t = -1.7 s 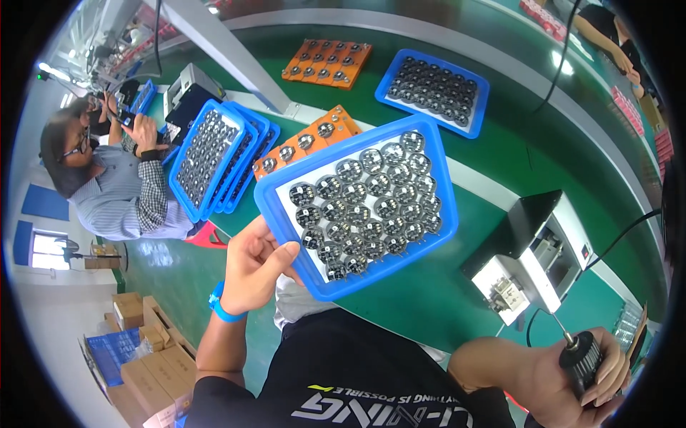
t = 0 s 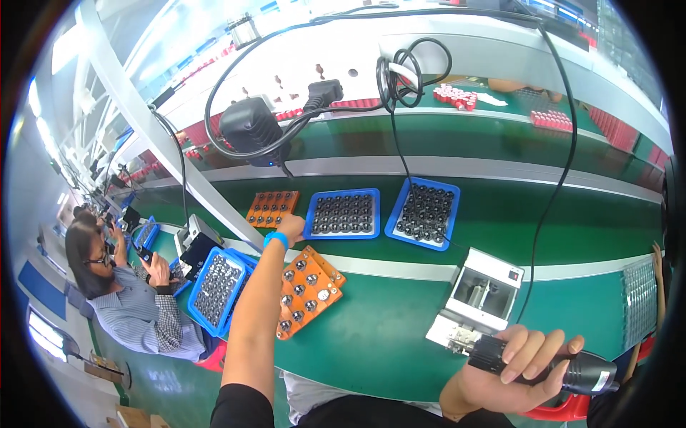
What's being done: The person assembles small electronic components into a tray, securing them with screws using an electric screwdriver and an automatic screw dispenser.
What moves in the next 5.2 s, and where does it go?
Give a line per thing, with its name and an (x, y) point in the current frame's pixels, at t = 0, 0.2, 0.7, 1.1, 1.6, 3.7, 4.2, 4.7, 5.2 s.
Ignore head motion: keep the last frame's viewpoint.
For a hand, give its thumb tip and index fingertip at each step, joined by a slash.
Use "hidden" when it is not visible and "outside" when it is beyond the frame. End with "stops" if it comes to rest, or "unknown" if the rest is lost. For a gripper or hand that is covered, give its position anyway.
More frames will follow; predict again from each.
blue tray of round metal components: (343, 214) (360, 208) (332, 202) (330, 306) (361, 360) (371, 347) (373, 338) (379, 335) (379, 321)
black electric screwdriver: (541, 365) (541, 360) (534, 362) (529, 382) (514, 390) hidden (529, 345) (552, 305) (500, 317)
orange component fixture plate: (305, 291) (305, 291) (305, 291) (305, 291) (305, 291) (309, 275) (312, 268) stops
left hand: (318, 220)/(320, 223) (323, 217)/(329, 215) (290, 219)/(298, 214) (276, 335)/(283, 317) (313, 378)/(317, 363) (350, 283)/(342, 259) (348, 310)/(357, 295) (354, 291)/(363, 295) (358, 293)/(364, 292)
right hand: (565, 363)/(572, 340) (563, 360)/(572, 337) (561, 360)/(564, 343) (555, 380)/(561, 368) (553, 404)/(551, 395) unknown

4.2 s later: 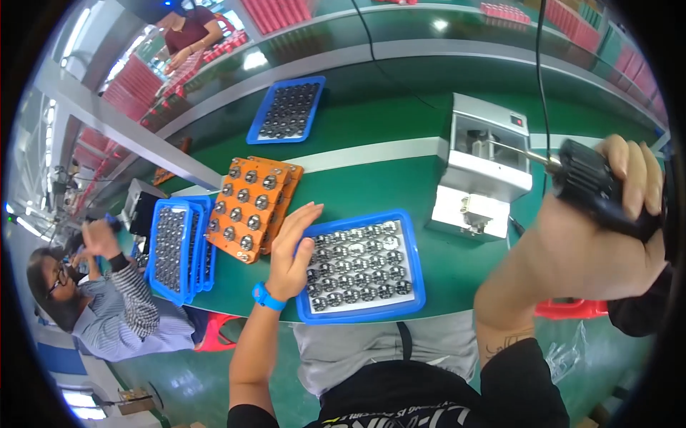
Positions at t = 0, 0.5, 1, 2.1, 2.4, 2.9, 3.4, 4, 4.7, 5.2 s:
blue tray of round metal components: (357, 266) (364, 261) (358, 247) stops
black electric screwdriver: (611, 193) (596, 143) (537, 175) (480, 247) (472, 245) (465, 209) (557, 191) (504, 221) (457, 227) (437, 210)
left hand: (310, 238)/(316, 214) (311, 212)/(324, 215) (317, 216)/(325, 211) (387, 290)/(392, 264) (389, 292)/(394, 266) (392, 290)/(402, 262) (385, 290)/(395, 262) (384, 292)/(390, 263) (385, 291)/(391, 261) (385, 292)/(397, 259)
right hand: (658, 217)/(649, 200) (641, 147)/(618, 104) (549, 203)/(521, 138) (476, 284)/(460, 202) (452, 270)/(450, 208) (435, 228)/(439, 189) (579, 231)/(550, 144) (505, 242)/(475, 187) (437, 251)/(430, 205) (414, 234)/(413, 193)

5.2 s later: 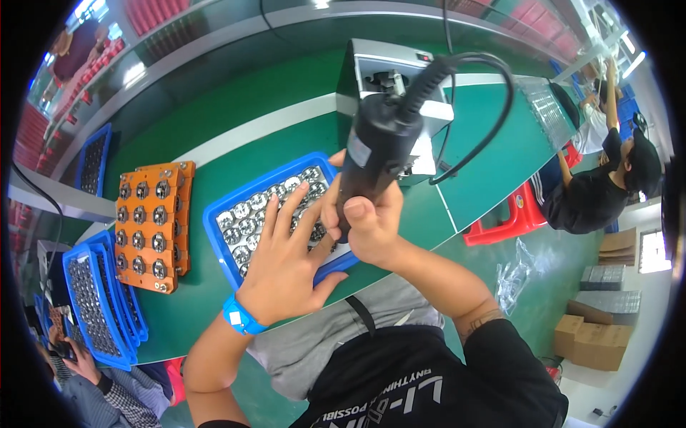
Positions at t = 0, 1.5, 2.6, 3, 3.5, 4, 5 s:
black electric screwdriver: (370, 166) (495, 144) stops
left hand: (336, 277)/(336, 236) (221, 200)/(217, 179) (251, 218)/(239, 202) (251, 217)/(241, 200) unknown
right hand: (359, 201)/(336, 154) (405, 268)/(405, 261) (457, 290)/(455, 283) (446, 284)/(450, 271) (464, 312)/(471, 300) (464, 303)/(467, 299) (470, 334)/(464, 318)

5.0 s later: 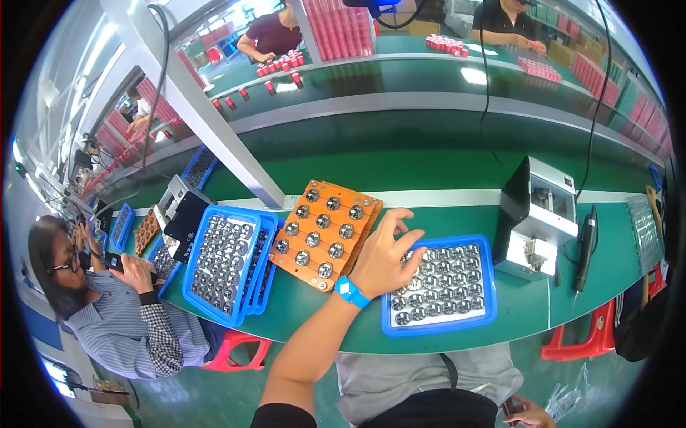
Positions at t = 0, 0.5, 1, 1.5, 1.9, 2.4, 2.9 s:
dark smartphone: (511, 410) (500, 367) (508, 390) (505, 379) hidden hidden hidden
left hand: (421, 250)/(420, 236) (386, 216)/(390, 203) (418, 225)/(423, 214) (410, 217)/(416, 205) (416, 237)/(418, 223) (422, 235)/(425, 219) (415, 239)/(416, 223)
right hand: (507, 417)/(509, 403) (497, 390)/(503, 356) (501, 410)/(515, 376) (499, 397)/(509, 366) (520, 366)/(509, 358) (519, 365)/(534, 341) (603, 270)/(605, 261)

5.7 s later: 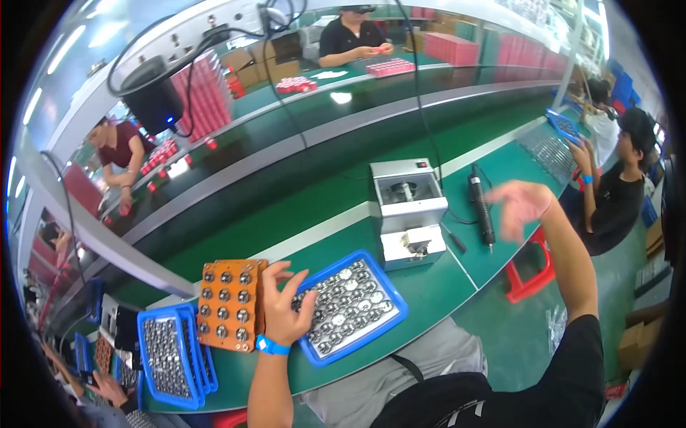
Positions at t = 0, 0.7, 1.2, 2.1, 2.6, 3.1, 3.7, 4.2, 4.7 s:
black electric screwdriver: (481, 210) (475, 212) (526, 178) (451, 183) (437, 189) (458, 199) (438, 202) (442, 226) (421, 268)
left hand: (308, 294)/(301, 276) (301, 306)/(295, 282) unknown
right hand: (490, 203)/(469, 199) (464, 205)/(482, 200) (526, 163)/(500, 159) (445, 155)/(431, 163) (406, 190)/(412, 193) (426, 191)/(427, 192) (423, 186)/(418, 184) (472, 219)/(420, 198) (442, 288)/(387, 244)

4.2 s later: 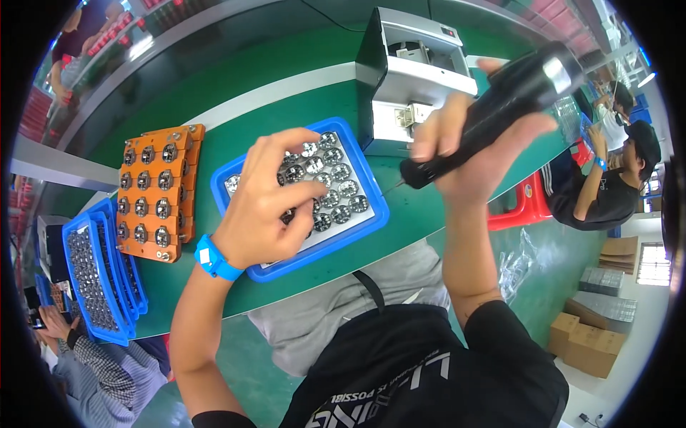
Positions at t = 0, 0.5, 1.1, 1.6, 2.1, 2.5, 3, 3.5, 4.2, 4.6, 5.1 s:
black electric screwdriver: (493, 116) (444, 166) (392, 144) (482, 126) (515, 89) (502, 79) (432, 169) (415, 169) (432, 166) (572, 145) (547, 112)
left hand: (302, 200)/(315, 187) (298, 246)/(319, 224) (316, 253)/(326, 228) (317, 254)/(331, 228) (316, 253)/(330, 225) (312, 249)/(325, 221) stops
right hand: (550, 126)/(475, 60) (495, 215)/(402, 110) (378, 187)/(357, 130) (535, 159)/(445, 71) (564, 102)/(497, 53) (544, 82)/(480, 47) (495, 203)/(393, 127) (457, 203)/(374, 137) (495, 198)/(393, 128) (607, 214)/(593, 107) (614, 156)/(562, 67)

